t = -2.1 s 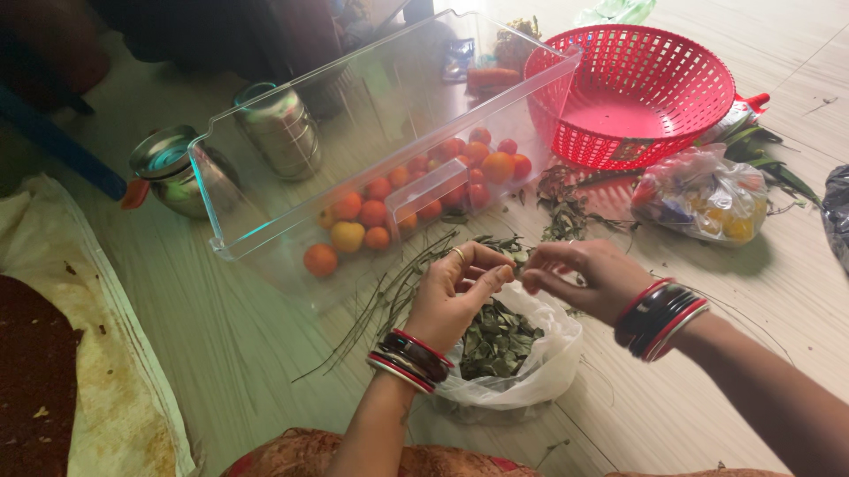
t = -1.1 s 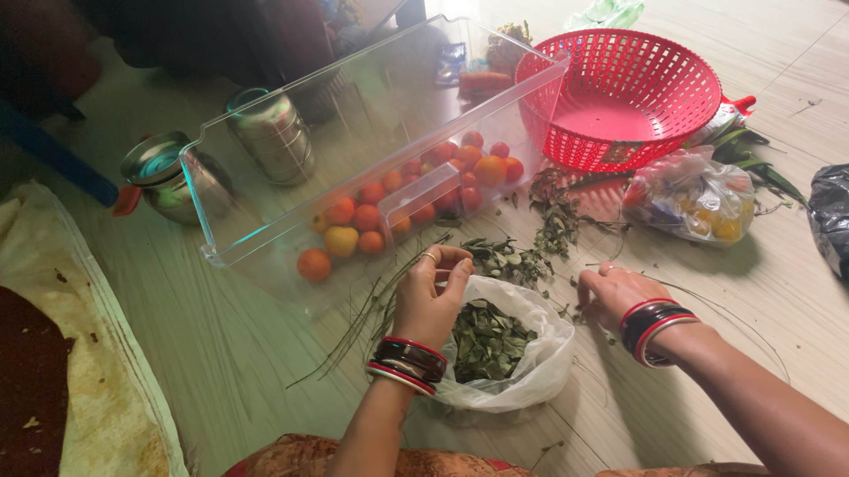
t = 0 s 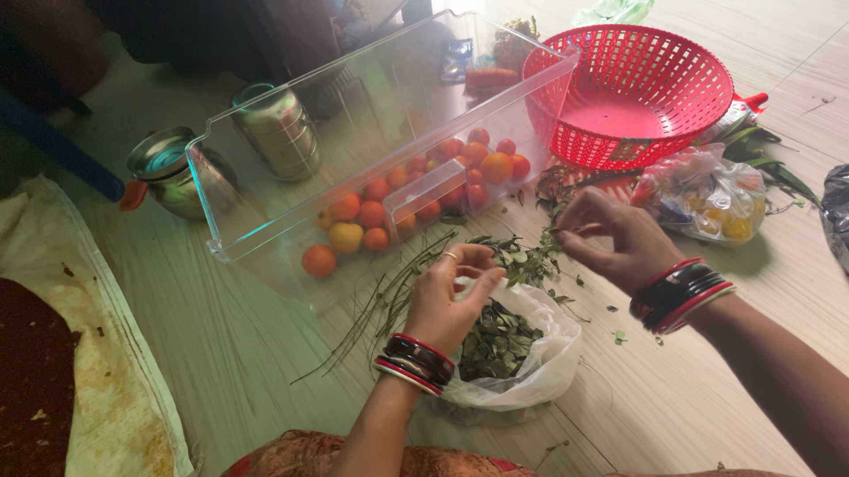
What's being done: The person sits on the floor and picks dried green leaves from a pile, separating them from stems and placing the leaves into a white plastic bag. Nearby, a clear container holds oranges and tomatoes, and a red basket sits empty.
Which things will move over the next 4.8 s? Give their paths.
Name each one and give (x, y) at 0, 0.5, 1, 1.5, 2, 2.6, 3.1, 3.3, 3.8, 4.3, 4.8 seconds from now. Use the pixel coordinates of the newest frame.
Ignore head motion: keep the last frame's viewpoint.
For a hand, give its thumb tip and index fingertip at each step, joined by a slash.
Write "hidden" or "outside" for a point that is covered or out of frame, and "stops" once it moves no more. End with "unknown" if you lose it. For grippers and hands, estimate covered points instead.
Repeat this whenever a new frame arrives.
left hand: (499, 273)/(490, 259) (515, 292)/(513, 304) (514, 301)/(511, 307) (513, 277)/(508, 281) (512, 280)/(508, 300) (508, 293)/(509, 295) (492, 268)/(490, 272) (487, 269)/(483, 269) (490, 274)/(487, 273) (496, 301)/(481, 314) (494, 294)/(478, 316)
right hand: (565, 242)/(569, 230) (551, 253)/(541, 233) (558, 257)/(544, 253) (527, 279)/(525, 270) (535, 269)/(531, 260) (644, 208)/(640, 205) (617, 274)/(609, 261) (580, 315)/(565, 311) (579, 269)/(568, 265) (576, 297)/(556, 283) (576, 273)/(556, 267)

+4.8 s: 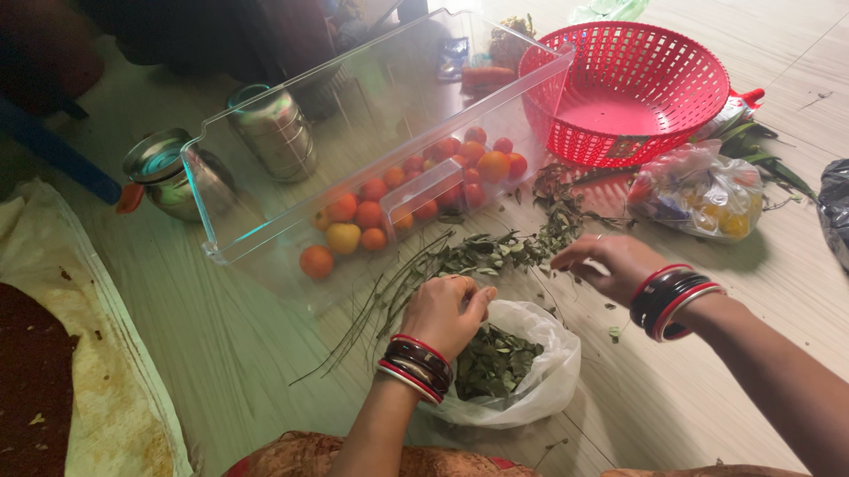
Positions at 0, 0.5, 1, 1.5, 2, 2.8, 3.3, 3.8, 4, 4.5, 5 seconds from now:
long leafy sprig: (501, 252) (522, 241) (523, 257) (529, 236) (500, 269) (500, 269) (500, 269) (500, 269) (500, 269) hidden hidden
left hand: (492, 293)/(476, 316) (482, 285)/(475, 278) (488, 303)/(460, 283) (489, 309)/(454, 288) (478, 300)/(432, 271) (479, 275)/(459, 253) (480, 276)/(464, 256) (483, 279)/(466, 259) (494, 277)/(481, 259) (496, 273)/(494, 279) (486, 263)/(474, 251)
right hand: (575, 271)/(555, 265) (573, 224)/(560, 222) (576, 220)/(561, 222) (623, 181)/(608, 186) (582, 253)/(574, 231) (568, 301)/(537, 259) (594, 275)/(587, 271) (582, 303)/(592, 302) (553, 277)/(563, 269) (509, 295)/(518, 281) (517, 296)/(521, 290)

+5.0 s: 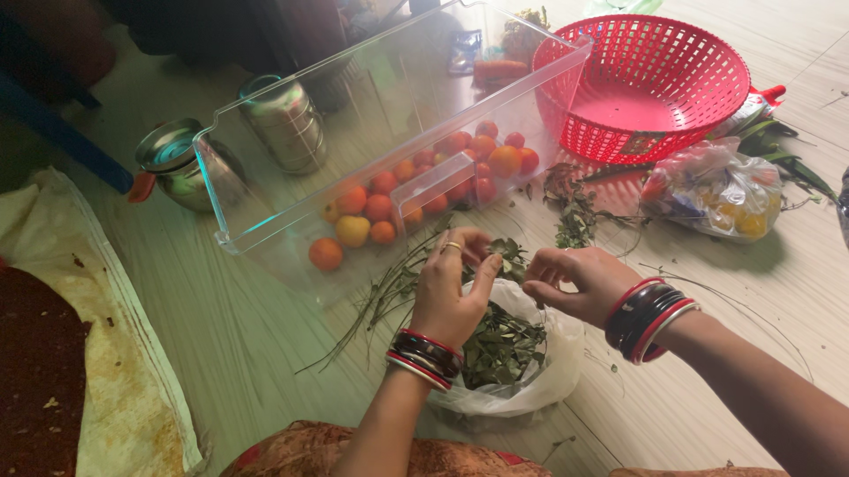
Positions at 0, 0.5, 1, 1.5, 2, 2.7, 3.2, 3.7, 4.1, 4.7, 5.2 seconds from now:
branched sprig of dried leaves: (576, 223) (576, 223) (576, 223) (576, 223) (576, 223) (576, 223) (591, 229) (588, 238) (584, 238) (580, 281) (570, 297)
left hand: (498, 256)/(486, 245) (521, 288)/(510, 289) (530, 315)/(510, 312) (518, 293)/(517, 294) (522, 299)/(499, 307) (495, 269)/(485, 258) (499, 273)/(491, 261) (501, 274)/(495, 262) (503, 275)/(495, 263) (529, 280)/(523, 270) (522, 279)/(516, 281)
right hand: (528, 290)/(532, 285) (530, 287)/(536, 282) (570, 240)/(569, 234) (531, 272)/(530, 269) (642, 252)/(656, 244) (621, 294)/(600, 286) (597, 302)/(586, 278) (590, 311)/(572, 284) (588, 290)/(597, 285) (546, 286)/(540, 288) (537, 286)/(536, 289)

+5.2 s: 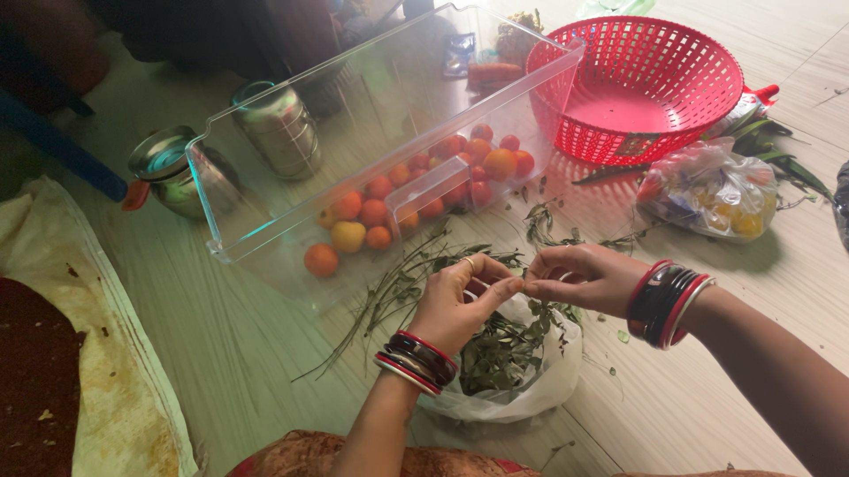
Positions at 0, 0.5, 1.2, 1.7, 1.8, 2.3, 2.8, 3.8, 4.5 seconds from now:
branched sprig of dried leaves: (548, 318) (555, 295) (564, 303) stops
left hand: (516, 284)/(509, 286) (473, 245)/(471, 255) (472, 249)/(472, 259) (487, 258)/(489, 265) (496, 267)/(501, 272) (508, 281)/(505, 291) (487, 259)/(479, 272) (488, 261)/(487, 271) (503, 271)/(504, 271)
right hand: (531, 291)/(531, 293) (539, 290)/(532, 301) (606, 286)/(611, 274) (555, 266)/(546, 261) (551, 242)/(534, 250) (515, 289)/(521, 295) (521, 273)/(525, 288) (517, 282)/(505, 268) (554, 247)/(563, 251)

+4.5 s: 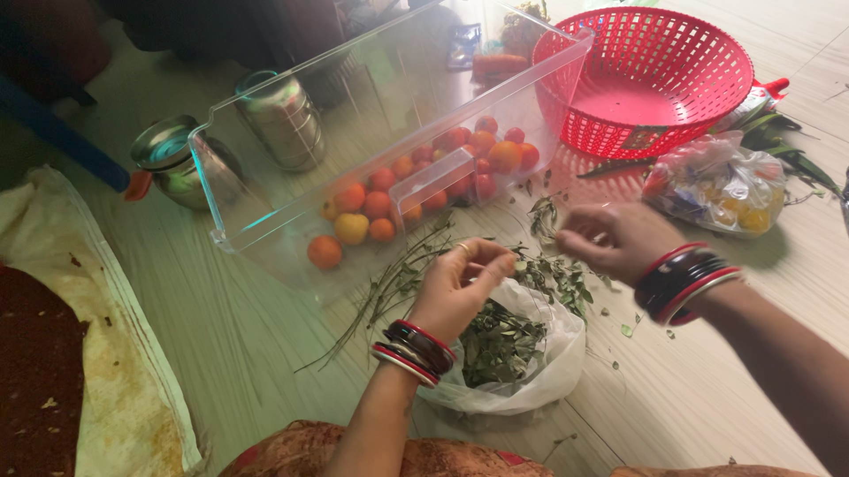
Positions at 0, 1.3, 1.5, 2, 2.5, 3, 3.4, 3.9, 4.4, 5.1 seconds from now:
small sprig of dried leaves: hidden (471, 288) (473, 290) (482, 305) (493, 298) (488, 286) (496, 287) (502, 291) (503, 293) (497, 302)
left hand: (508, 263)/(509, 263) (461, 281)/(459, 285) (458, 282)/(458, 289) (462, 289)/(467, 296) (480, 289)/(483, 291) (466, 276)/(469, 283) (465, 276)/(471, 281) (486, 295)/(495, 286) (488, 298)/(489, 294) (488, 300)/(486, 291)
right hand: (559, 239)/(567, 244) (529, 339)/(519, 314) (521, 341)/(512, 311) (508, 334)/(498, 308) (501, 312)/(502, 297) (517, 304)/(512, 298) (525, 293)/(513, 296) (520, 295)/(507, 297) (518, 299)/(510, 299) (505, 316)/(501, 300)

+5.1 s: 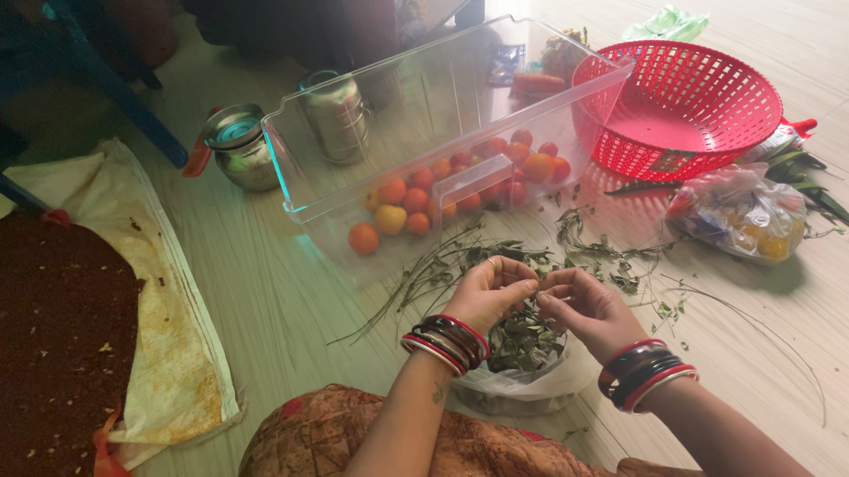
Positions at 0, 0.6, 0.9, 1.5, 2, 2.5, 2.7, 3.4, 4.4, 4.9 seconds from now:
left hand: (532, 283)/(528, 276) (531, 287)/(531, 281) (528, 280)/(528, 273) (528, 281)/(529, 271) (530, 279)/(533, 269) (531, 281)/(535, 272) (533, 281)/(534, 270) (542, 291)/(538, 276) (531, 297)/(539, 298) (529, 278)/(536, 270)
right hand: (546, 300)/(541, 287) (545, 302)/(549, 298) (530, 315)/(534, 304) (537, 311)/(540, 311) (540, 305)/(542, 304) (559, 286)/(559, 280) (553, 297)/(551, 286) (557, 301)/(563, 289) (790, 247)/(801, 258) (613, 285)/(606, 259)

